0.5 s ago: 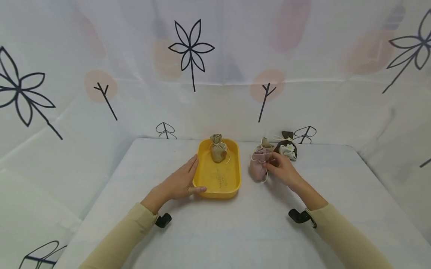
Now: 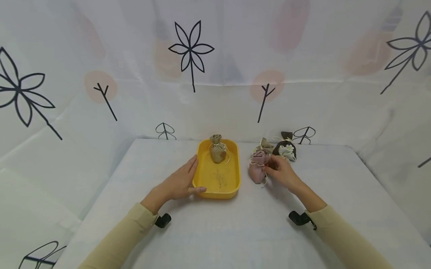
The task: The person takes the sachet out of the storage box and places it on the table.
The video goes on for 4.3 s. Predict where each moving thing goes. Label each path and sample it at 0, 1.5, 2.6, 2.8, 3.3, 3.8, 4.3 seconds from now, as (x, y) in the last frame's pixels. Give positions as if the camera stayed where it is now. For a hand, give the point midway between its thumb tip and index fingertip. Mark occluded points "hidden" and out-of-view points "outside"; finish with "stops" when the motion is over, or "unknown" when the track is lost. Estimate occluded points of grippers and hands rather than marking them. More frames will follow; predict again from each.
pink drawstring sachet: (258, 167) (255, 167) (255, 157) stops
right hand: (270, 167) (263, 158) (228, 137) (227, 139) (222, 142) stops

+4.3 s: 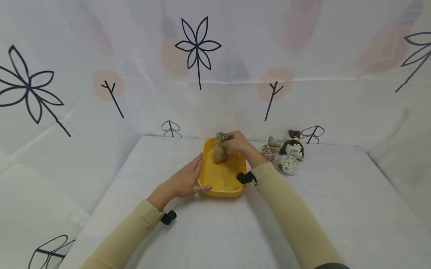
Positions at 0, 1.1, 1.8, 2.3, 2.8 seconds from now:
olive-beige drawstring sachet: (221, 149) (228, 147) (240, 158) (261, 169) (282, 175)
right hand: (226, 143) (233, 142) (247, 154) (266, 165) (290, 171)

